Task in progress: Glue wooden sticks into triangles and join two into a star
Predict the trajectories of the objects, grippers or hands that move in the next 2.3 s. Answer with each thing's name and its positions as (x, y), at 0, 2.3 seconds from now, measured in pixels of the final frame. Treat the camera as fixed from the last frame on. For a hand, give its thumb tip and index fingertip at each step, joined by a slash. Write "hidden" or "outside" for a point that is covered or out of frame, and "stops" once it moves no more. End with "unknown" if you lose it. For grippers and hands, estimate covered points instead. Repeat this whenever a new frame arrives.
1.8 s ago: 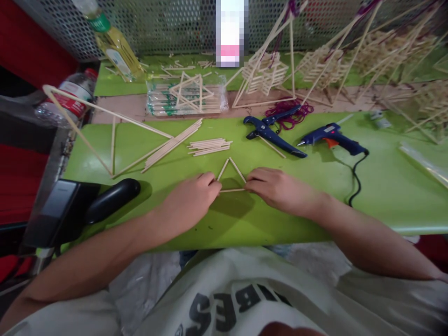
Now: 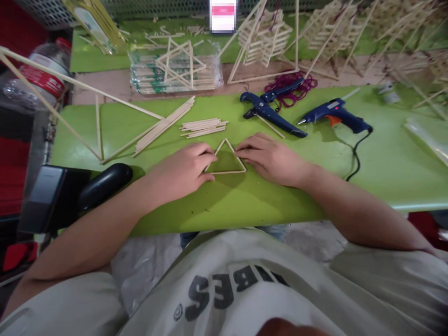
left hand: (212, 174)/(218, 161) (231, 173)/(228, 140)

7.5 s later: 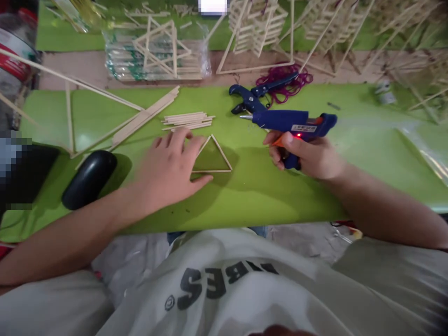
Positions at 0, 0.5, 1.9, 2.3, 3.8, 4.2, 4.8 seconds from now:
blue hot glue gun: (294, 125) (268, 142) (253, 144) (252, 145) hidden (286, 166) (288, 167)
left hand: (204, 174)/(204, 141) (194, 174)/(199, 157) (196, 170)/(203, 164) (198, 169)/(203, 162) (207, 182)/(215, 174) (205, 183)/(211, 180) (215, 223)/(216, 234)
right hand: (281, 138)/(268, 146) (254, 153)/(248, 157) (239, 160)/(236, 153) (236, 161)/(236, 157) unknown

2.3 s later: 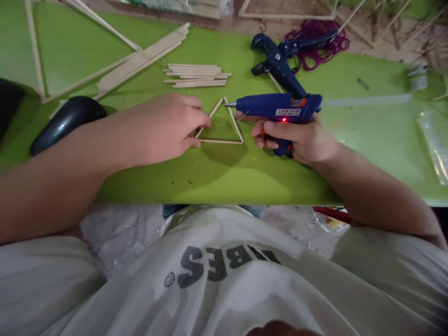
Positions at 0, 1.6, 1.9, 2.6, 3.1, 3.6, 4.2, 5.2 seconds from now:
blue hot glue gun: (279, 108) hidden (309, 140) (309, 143) (304, 144) stops
short wooden stick: (219, 141) (228, 144) (228, 146) (221, 145) stops
left hand: (205, 138)/(209, 132) (214, 153)/(223, 147) (212, 155)/(217, 153) (219, 198)/(218, 209) (217, 148)/(215, 132) (217, 152)/(232, 111) (217, 152)/(238, 108) (219, 150)/(236, 110)

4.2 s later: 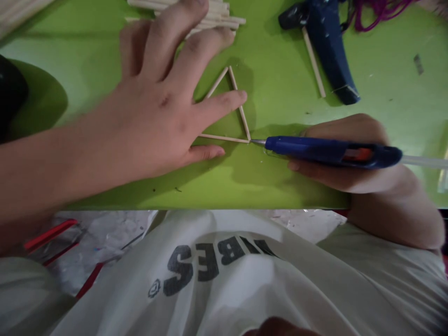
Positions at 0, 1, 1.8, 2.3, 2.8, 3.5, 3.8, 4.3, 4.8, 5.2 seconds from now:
blue hot glue gun: (334, 152) (334, 152) (328, 151) (328, 147) (328, 147) (323, 149) stops
short wooden stick: (218, 138) (218, 138) (218, 138) (218, 138) (235, 139) stops
left hand: (215, 150)/(250, 87) (218, 148)/(246, 89) (215, 149)/(241, 103) (214, 143)/(239, 104) (228, 147)/(219, 136) (230, 143)/(219, 140) (232, 144)/(218, 140) (229, 141)/(216, 143) (229, 135)/(214, 139) (231, 136)/(217, 143)
right hand: (290, 163)/(320, 169) (287, 166)/(324, 170) (287, 166)/(326, 171) (289, 163)/(327, 164) (290, 166)/(329, 165) (287, 167)/(320, 166) stops

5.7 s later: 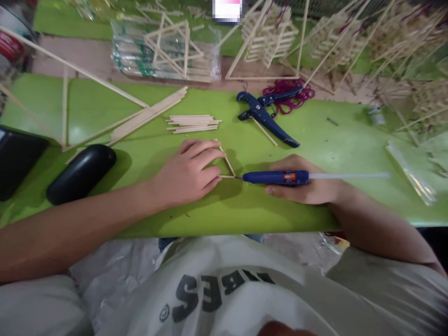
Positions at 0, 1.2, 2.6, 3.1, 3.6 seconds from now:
blue hot glue gun: (279, 178) (282, 165) (282, 169) (280, 170) (328, 147)
right hand: (262, 195)/(285, 190) (266, 182)/(268, 180) (268, 190)/(271, 182) (263, 192)/(277, 185) (287, 167)/(266, 161)

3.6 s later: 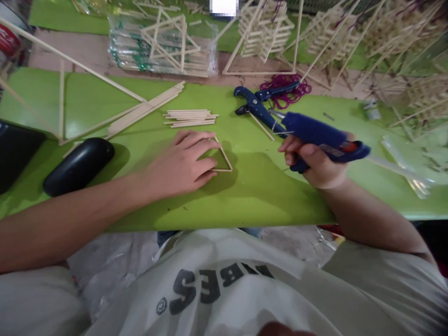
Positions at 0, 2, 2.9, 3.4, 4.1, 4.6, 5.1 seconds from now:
blue hot glue gun: (321, 136) (332, 129) (267, 118) (260, 130) (252, 137) (250, 138) (255, 135)
left hand: (213, 170)/(211, 168) (173, 86)/(169, 105) (204, 170)/(208, 141) (206, 168)/(210, 158) (214, 171)/(209, 176) (215, 170)/(210, 175) (197, 176)/(208, 154)
right hand: (281, 156)/(262, 154) (300, 137)/(310, 133) (252, 126)/(244, 135) (235, 141)/(243, 148) (230, 152)/(237, 151) (229, 153)/(238, 152) (231, 149)/(240, 151)

